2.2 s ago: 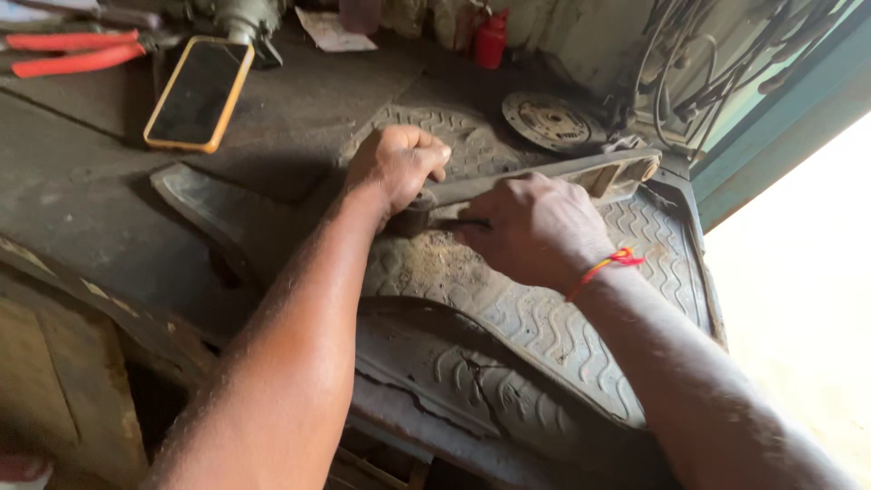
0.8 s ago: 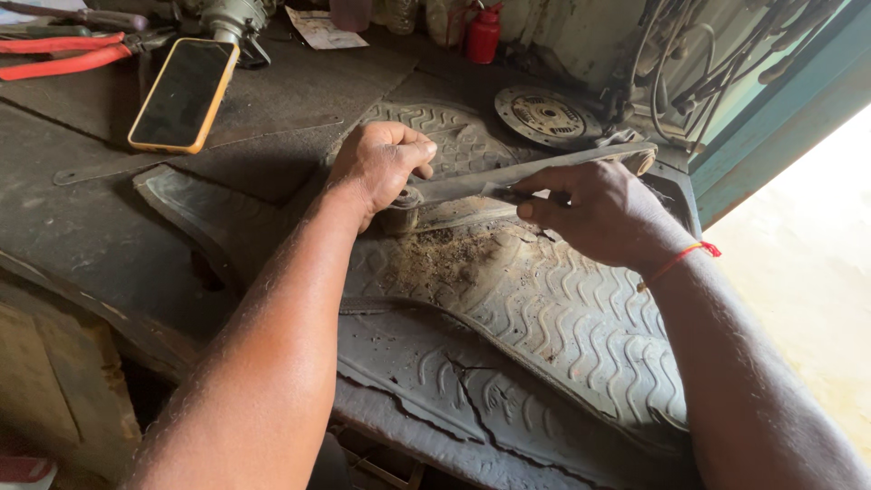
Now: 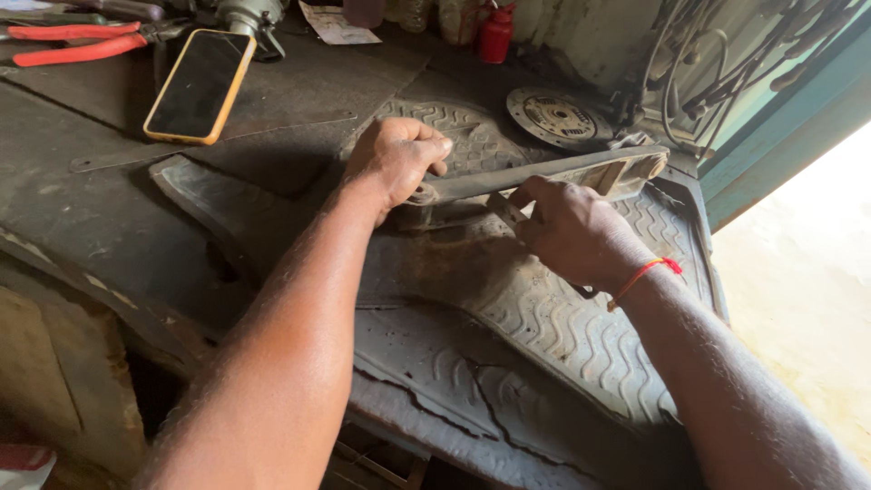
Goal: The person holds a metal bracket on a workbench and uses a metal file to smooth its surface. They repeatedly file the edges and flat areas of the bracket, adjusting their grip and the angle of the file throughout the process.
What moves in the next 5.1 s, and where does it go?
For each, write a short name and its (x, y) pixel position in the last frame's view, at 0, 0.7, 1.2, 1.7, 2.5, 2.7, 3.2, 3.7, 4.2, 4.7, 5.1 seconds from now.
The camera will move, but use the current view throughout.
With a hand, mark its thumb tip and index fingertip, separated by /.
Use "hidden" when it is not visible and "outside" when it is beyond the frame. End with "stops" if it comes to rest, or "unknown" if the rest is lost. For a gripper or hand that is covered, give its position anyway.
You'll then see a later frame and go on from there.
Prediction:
flat metal file: (524, 226) (509, 220) (511, 221) (469, 243) (529, 232) (474, 241) (470, 239) (506, 235) (522, 215) (490, 210) (473, 209)
right hand: (522, 228)/(518, 205) (501, 224)/(493, 203) (503, 233)/(492, 206) (478, 238)/(470, 215) (524, 215)/(523, 207) (475, 237)/(471, 214) (474, 245)/(468, 222) (501, 237)/(501, 213) (549, 227)/(536, 213) (505, 229)/(490, 218) (487, 218)/(481, 214)

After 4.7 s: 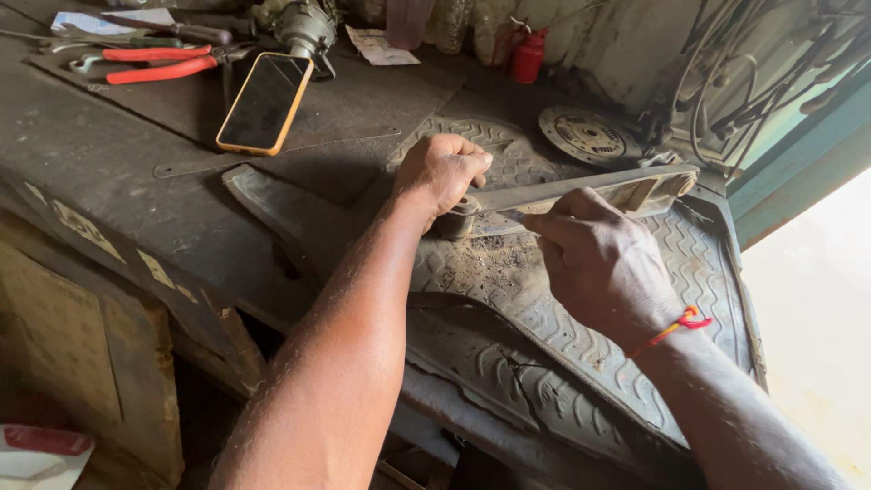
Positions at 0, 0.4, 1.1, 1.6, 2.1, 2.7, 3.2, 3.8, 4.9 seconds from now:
right hand: (539, 237)/(525, 227) (522, 226)/(517, 222) (520, 203)/(519, 213) (516, 244)/(505, 212) (520, 234)/(511, 221) (529, 230)/(510, 220) (537, 217)/(524, 205) (536, 221)/(518, 211) (524, 224)/(511, 214)

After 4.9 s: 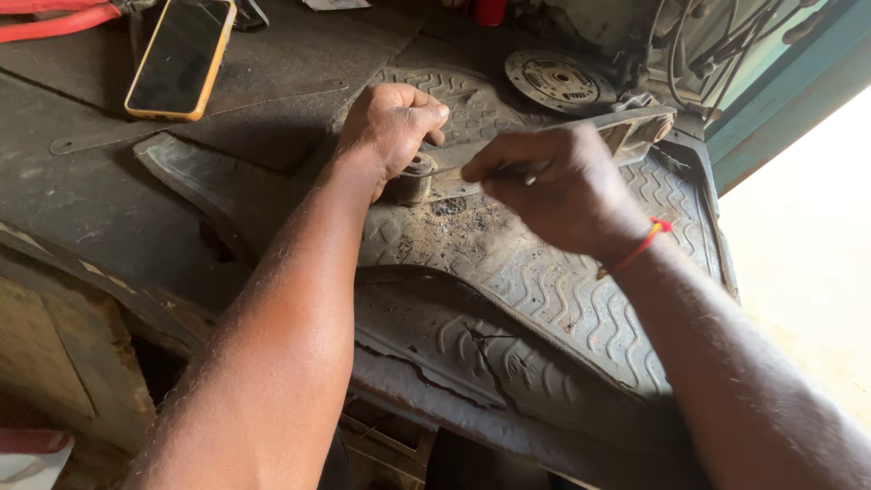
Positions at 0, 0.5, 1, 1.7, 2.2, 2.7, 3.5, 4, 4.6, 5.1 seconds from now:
long metal bracket: (533, 144) (535, 140) (535, 138) (538, 140) (539, 141) (528, 148) (521, 153) (521, 154) (528, 147) (532, 110)
flat metal file: (497, 173) (505, 163) (508, 163) (501, 164) (506, 177) (529, 155) (559, 156) (540, 160) (514, 177) (524, 167)
left hand: (445, 110)/(442, 121) (442, 107)/(440, 119) (443, 106)/(442, 117) (445, 110)/(443, 120) (445, 111)/(441, 124) (439, 114)/(437, 124) (442, 114)/(438, 127) (442, 114)/(439, 125) (454, 105)/(439, 126) (445, 119)/(437, 88)
right hand: (485, 184)/(469, 173) (499, 165)/(481, 161) (509, 173)/(488, 159) (488, 181)/(471, 173) (491, 187)/(471, 178) (523, 165)/(510, 159) (538, 167)/(530, 153) (524, 172)/(511, 162) (507, 191)/(494, 179) (500, 184)/(490, 172)

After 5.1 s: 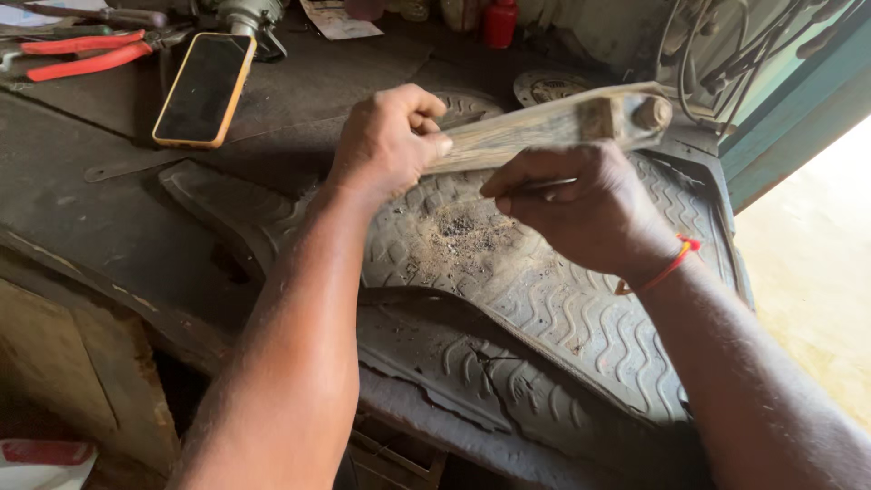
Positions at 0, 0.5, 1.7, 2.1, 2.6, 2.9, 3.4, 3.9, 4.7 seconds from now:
long metal bracket: (533, 132) (526, 130) (517, 156) (532, 158) (524, 160) (527, 159) (524, 161) (520, 159) (530, 157)
flat metal file: (524, 188) (512, 184) (505, 212) (493, 196) (522, 187) (519, 186) (520, 168) (533, 159) (537, 184)
left hand: (450, 142)/(442, 113) (447, 118)/(442, 119) (443, 114)/(445, 121) (443, 116)/(445, 121) (443, 117)/(445, 122) (442, 119)/(442, 123) stops
right hand: (502, 204)/(492, 193) (495, 194)/(485, 188) (503, 225)/(490, 221) (478, 208)/(479, 203) (503, 189)/(503, 181) (502, 192)/(501, 185) (497, 171)/(497, 167) (517, 158)/(515, 153) (517, 203)/(508, 192)

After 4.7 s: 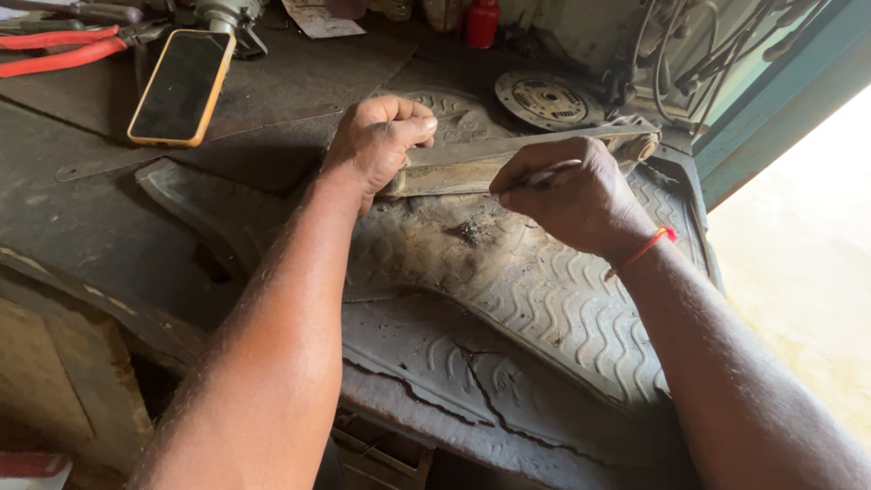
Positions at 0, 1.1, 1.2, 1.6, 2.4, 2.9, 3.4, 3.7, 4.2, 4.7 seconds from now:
long metal bracket: (517, 155) (513, 155) (515, 154) (513, 156) (507, 170) stops
flat metal file: (524, 182) (510, 186) (504, 184) (515, 183) (562, 169) (572, 170) (564, 171) (572, 171) (581, 167) (545, 176)
left hand: (432, 124)/(434, 126) (431, 123)/(432, 127) (430, 122)/(431, 126) (430, 127)/(429, 132) (438, 144)/(437, 152) stops
right hand: (505, 201)/(496, 190) (500, 194)/(495, 184) (491, 199)/(488, 189) (497, 198)/(486, 190) (555, 164)/(554, 170) (580, 151)/(578, 162) (562, 167)/(558, 172) (566, 161)/(560, 170) (578, 159)/(567, 168) (545, 170)/(541, 174)

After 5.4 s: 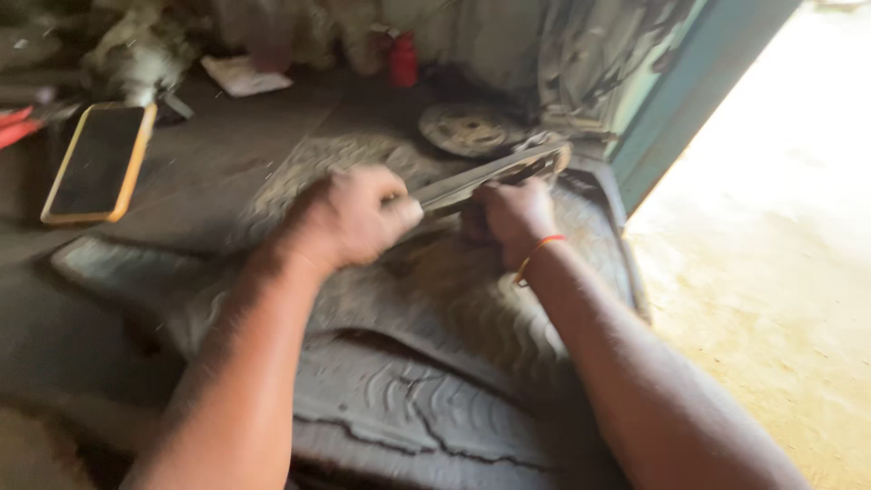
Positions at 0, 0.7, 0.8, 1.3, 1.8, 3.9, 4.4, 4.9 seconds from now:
long metal bracket: (470, 185) (484, 182) (477, 183) (462, 168) (462, 168) (466, 66) (381, 88) (402, 195)
flat metal file: (493, 186) (501, 176) (497, 182) (544, 162) (542, 166) hidden (355, 34) (415, 54)
left hand: (414, 209)/(400, 196) (451, 192)/(450, 183) (450, 193)/(451, 179) (422, 164)/(400, 174) (421, 166)/(401, 177) (441, 143)/(439, 77) (460, 172)/(452, 176) (451, 191)/(441, 182)
right hand: (476, 186)/(480, 195) (491, 189)/(501, 183) (494, 184)/(494, 178) (542, 150)/(535, 143) (545, 151)/(537, 155) unknown

